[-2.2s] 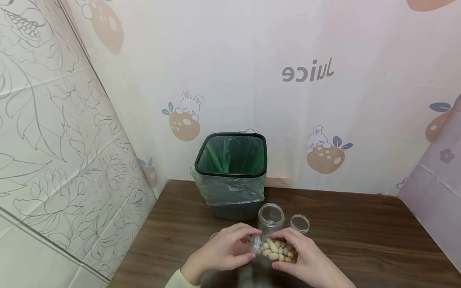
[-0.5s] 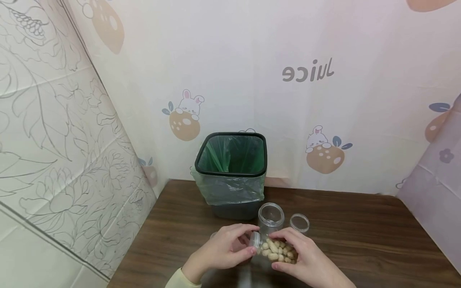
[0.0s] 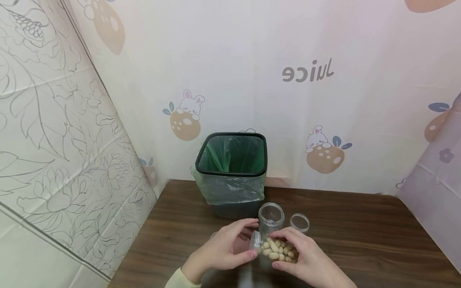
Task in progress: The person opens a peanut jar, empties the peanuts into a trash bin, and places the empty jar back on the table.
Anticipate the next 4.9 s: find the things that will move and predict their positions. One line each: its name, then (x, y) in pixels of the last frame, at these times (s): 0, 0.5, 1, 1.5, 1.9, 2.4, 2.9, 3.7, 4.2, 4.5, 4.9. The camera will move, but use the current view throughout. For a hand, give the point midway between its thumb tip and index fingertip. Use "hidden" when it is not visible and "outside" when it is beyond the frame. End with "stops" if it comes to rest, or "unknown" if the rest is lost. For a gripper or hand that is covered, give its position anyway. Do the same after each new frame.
clear plastic jar lid: (255, 242) (255, 242) (256, 243) (256, 244) (256, 244) (255, 244) (254, 244) (250, 241) (228, 231) (216, 229) (207, 230)
left hand: (265, 239) (265, 246) (265, 246) (265, 245) (265, 246) (265, 247) (264, 247) (260, 242) (241, 232) (228, 230) (217, 232)
right hand: (278, 252) (279, 252) (279, 252) (279, 252) (279, 253) (279, 253) (280, 256) (281, 254) (285, 252) (286, 252) (289, 251)

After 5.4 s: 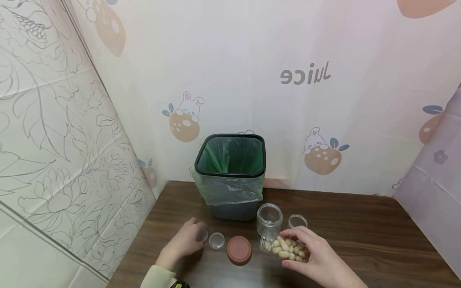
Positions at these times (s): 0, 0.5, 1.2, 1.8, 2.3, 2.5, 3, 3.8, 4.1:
clear plastic peanut jar: (285, 247) (287, 246) (291, 244) (295, 239) (299, 236) (300, 231) (308, 192) (282, 145) (272, 143)
left hand: (210, 238) (210, 240) (205, 224) (194, 167) (213, 159) stops
right hand: (288, 251) (289, 250) (292, 249) (296, 243) (300, 240) (302, 235) (312, 193) (288, 145) (278, 143)

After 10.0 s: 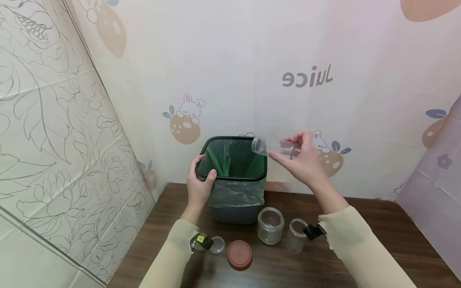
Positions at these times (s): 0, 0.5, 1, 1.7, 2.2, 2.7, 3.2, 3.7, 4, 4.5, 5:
clear plastic peanut jar: (275, 149) (298, 154) (318, 170) (327, 180) (336, 186) (335, 202) (334, 228) (320, 256) (307, 261) (293, 264) (286, 262)
right hand: (288, 147) (315, 155) (335, 174) (345, 183) (344, 189) (342, 204) (341, 231) (325, 259) (313, 265) (300, 268) (292, 266)

